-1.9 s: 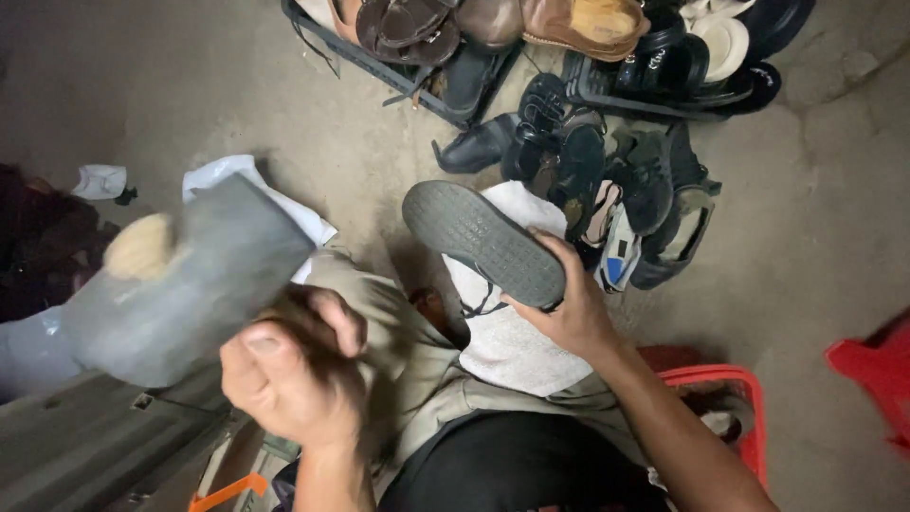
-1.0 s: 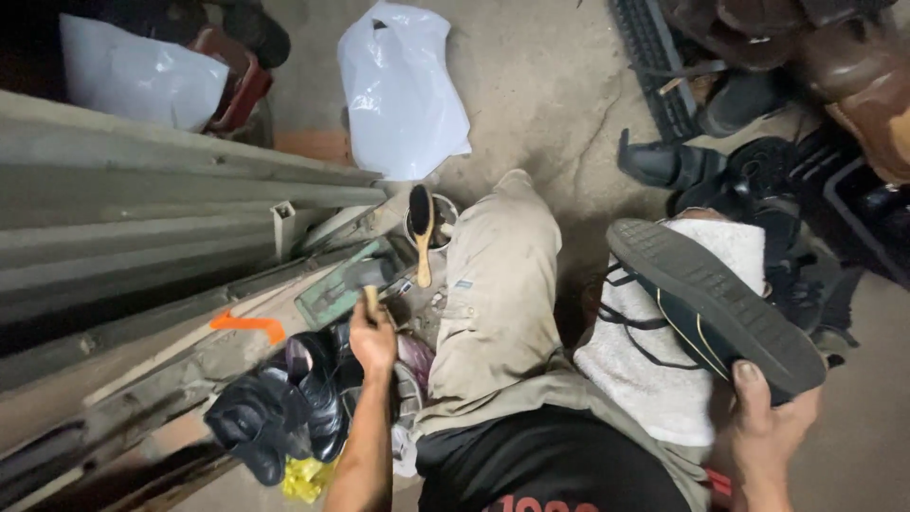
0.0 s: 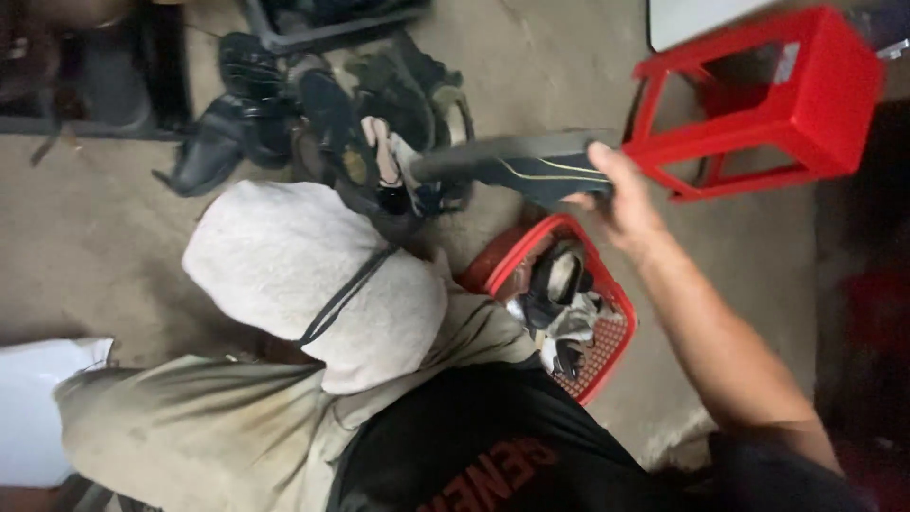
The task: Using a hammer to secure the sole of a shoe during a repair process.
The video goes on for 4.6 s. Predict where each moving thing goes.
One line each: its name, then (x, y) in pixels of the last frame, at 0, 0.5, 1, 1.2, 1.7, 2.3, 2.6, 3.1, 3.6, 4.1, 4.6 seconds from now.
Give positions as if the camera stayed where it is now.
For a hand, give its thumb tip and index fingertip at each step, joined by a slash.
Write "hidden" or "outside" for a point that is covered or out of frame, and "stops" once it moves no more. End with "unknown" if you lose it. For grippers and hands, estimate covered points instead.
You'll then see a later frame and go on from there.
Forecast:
dark sneaker with gray sole: (519, 166) (572, 298) (542, 296) (542, 296) hidden hidden hidden hidden hidden hidden hidden
dark sneaker with gray sole: (334, 131) (334, 131) (334, 131) (334, 131) (334, 131) (334, 118) (363, 124) (334, 242) (274, 263) (342, 271) (362, 253)
right hand: (591, 153)/(576, 155) (557, 286)/(573, 255) (494, 236)/(498, 212) (436, 247)/(426, 225) (373, 213)/(365, 208) (335, 140)/(346, 143) (399, 128)/(399, 122) (389, 227)/(398, 233) (297, 259)/(271, 231) (313, 331)/(294, 278) (343, 286)/(324, 280)

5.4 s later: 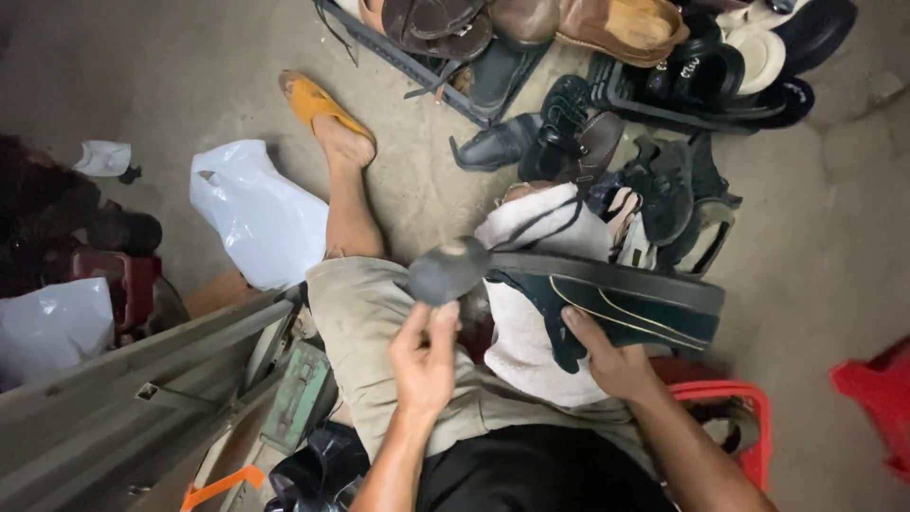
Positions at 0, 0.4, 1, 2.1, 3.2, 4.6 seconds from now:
rubber mallet with wooden handle: (448, 273) (466, 276) (470, 321) (517, 234) (383, 451) (512, 305)
dark sneaker with gray sole: (597, 302) (601, 296) (594, 262) (573, 296) (615, 316) (595, 237)
left hand: (446, 310)/(452, 335) (444, 318)/(452, 337) (454, 354)/(448, 381) (487, 266)/(492, 286) (448, 399)/(455, 390) (485, 341)/(490, 338)
right hand: (592, 335)/(569, 312) (554, 326)/(546, 308) (582, 268)/(577, 242) (550, 257)/(538, 233) (546, 343)/(554, 307) (567, 303)/(606, 317)

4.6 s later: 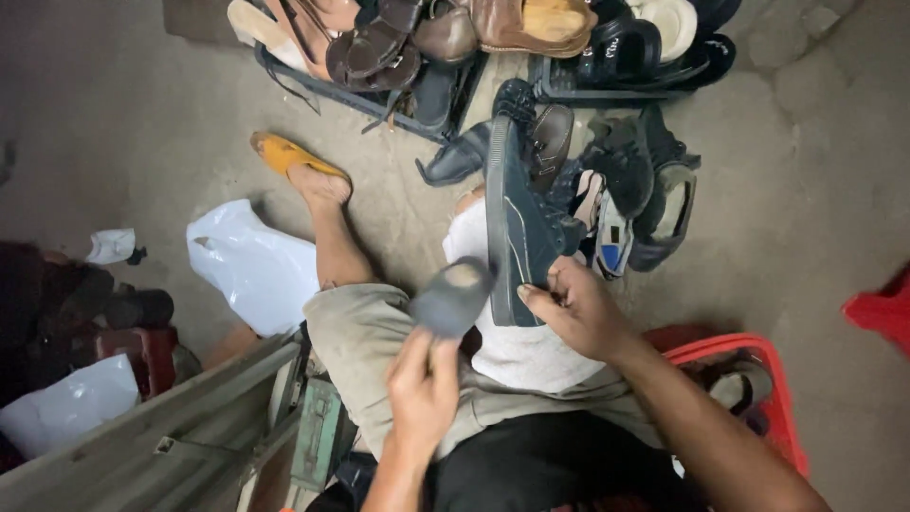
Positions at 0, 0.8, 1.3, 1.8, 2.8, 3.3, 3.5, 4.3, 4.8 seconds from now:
rubber mallet with wooden handle: (452, 299) (467, 272) (448, 274) (441, 263) (389, 242) (449, 238) (446, 269) (385, 307) (393, 316)
dark sneaker with gray sole: (526, 228) (513, 234) (518, 268) (526, 307) (536, 277) (543, 303) (550, 321) (570, 337) (573, 351)
left hand: (443, 339)/(450, 336) (455, 309)/(450, 300) (428, 325)/(435, 316) (424, 313)/(412, 345) (410, 276)/(426, 307) (472, 279)/(464, 262) (477, 316)/(457, 314) (384, 335)/(398, 362) (390, 348)/(420, 374)
right hand: (527, 295)/(563, 301) (500, 279)/(519, 298) (509, 305)/(534, 318) (545, 377)/(522, 360) (554, 348)/(576, 346) (554, 386)/(587, 364) (595, 320)/(590, 335) (530, 378)/(537, 371) (526, 394)/(517, 371)

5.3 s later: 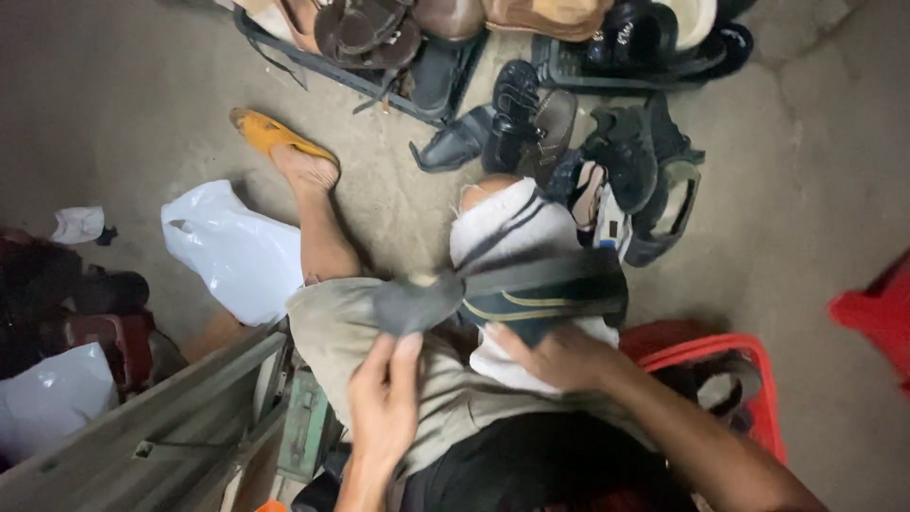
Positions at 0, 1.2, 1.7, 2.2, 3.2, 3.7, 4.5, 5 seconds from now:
rubber mallet with wooden handle: (418, 303) (485, 285) (411, 268) (305, 246) (300, 465) (366, 381) (438, 327) (471, 336)
dark sneaker with gray sole: (540, 296) (531, 290) (506, 302) (493, 303) (495, 286) (536, 289) (538, 284) (512, 242)
left hand: (404, 342)/(409, 370) (459, 331)/(449, 357) (421, 318)/(420, 325) (364, 346)/(353, 342) (365, 392)/(377, 383) (387, 420)/(385, 452) (429, 371)/(441, 388) (456, 374)/(460, 382)
right hand: (498, 345)/(483, 323) (515, 326)/(511, 324) (503, 310)/(522, 312) (492, 319)/(505, 320) (472, 366)/(492, 338) (483, 390)/(483, 360) (514, 349)/(532, 364) (563, 233)/(538, 224)

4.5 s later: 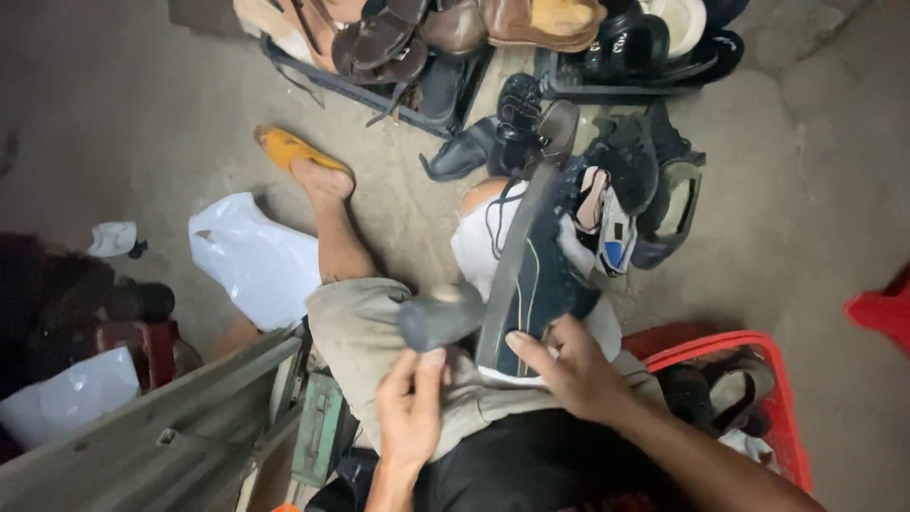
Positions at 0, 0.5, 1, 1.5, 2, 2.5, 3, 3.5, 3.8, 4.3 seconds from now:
rubber mallet with wooden handle: (441, 317) (472, 325) (461, 286) (430, 249) (438, 212) (487, 251) (516, 313) (501, 321) (382, 338) (322, 409)
dark sneaker with gray sole: (537, 277) (511, 236) (553, 288) (551, 282) (529, 256) (504, 241) (492, 236) (508, 226) (554, 193) (530, 205)
left hand: (432, 359)/(443, 377) (457, 359)/(461, 369) (450, 321)/(439, 353) (425, 280)/(431, 295) (435, 249)/(438, 250) (476, 290)/(454, 321) (493, 336)/(494, 325) (486, 352)/(488, 352) (375, 370)/(380, 366) (343, 430)/(325, 430)
right hand: (514, 340)/(533, 355) (559, 226)/(536, 220) (600, 268)/(584, 265) (602, 252)/(590, 258) (560, 221)/(555, 223) (540, 236)/(526, 220) (535, 214)/(530, 221) (552, 216)/(549, 213) (598, 208)/(603, 229) (550, 245)/(550, 213)

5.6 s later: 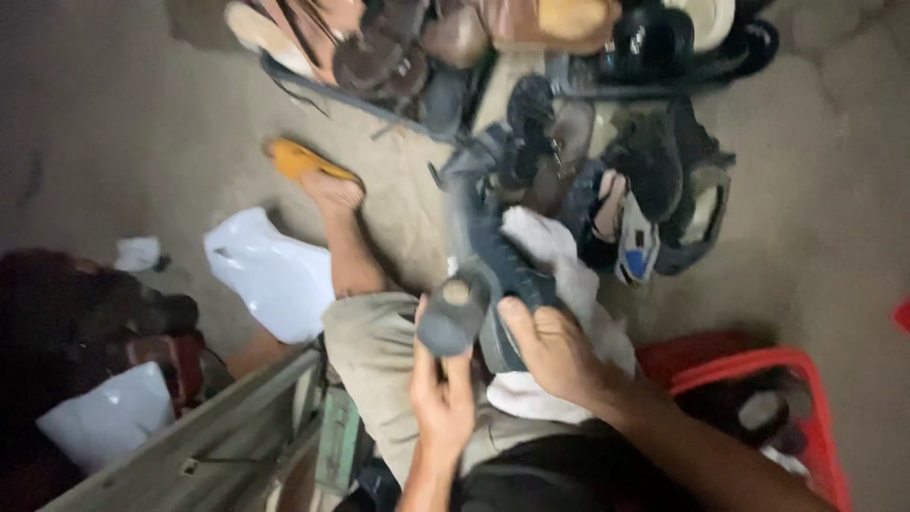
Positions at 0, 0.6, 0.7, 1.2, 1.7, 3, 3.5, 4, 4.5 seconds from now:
rubber mallet with wooden handle: (452, 314) (447, 337) (432, 310) (418, 251) (433, 302) (426, 273) (436, 373) (440, 384) (460, 361)
dark sneaker with gray sole: (500, 270) (512, 305) (508, 298) (508, 312) (542, 285) (546, 304) (569, 320) (562, 334) (557, 329)
left hand: (455, 353)/(430, 313) (454, 361)/(441, 332) (443, 341)/(435, 315) (434, 301)/(418, 266) (437, 327)/(437, 319) (461, 307)/(444, 277) (472, 393)/(424, 340) (448, 408)/(421, 353) (468, 401)/(431, 333)
right hand: (513, 294)/(519, 330) (504, 358)/(513, 322) (501, 362)/(516, 322) (511, 368)/(520, 329) (561, 362)/(546, 316) (566, 405)/(579, 351) (542, 337)/(538, 328) (528, 379)/(533, 378) (530, 390)/(517, 377)

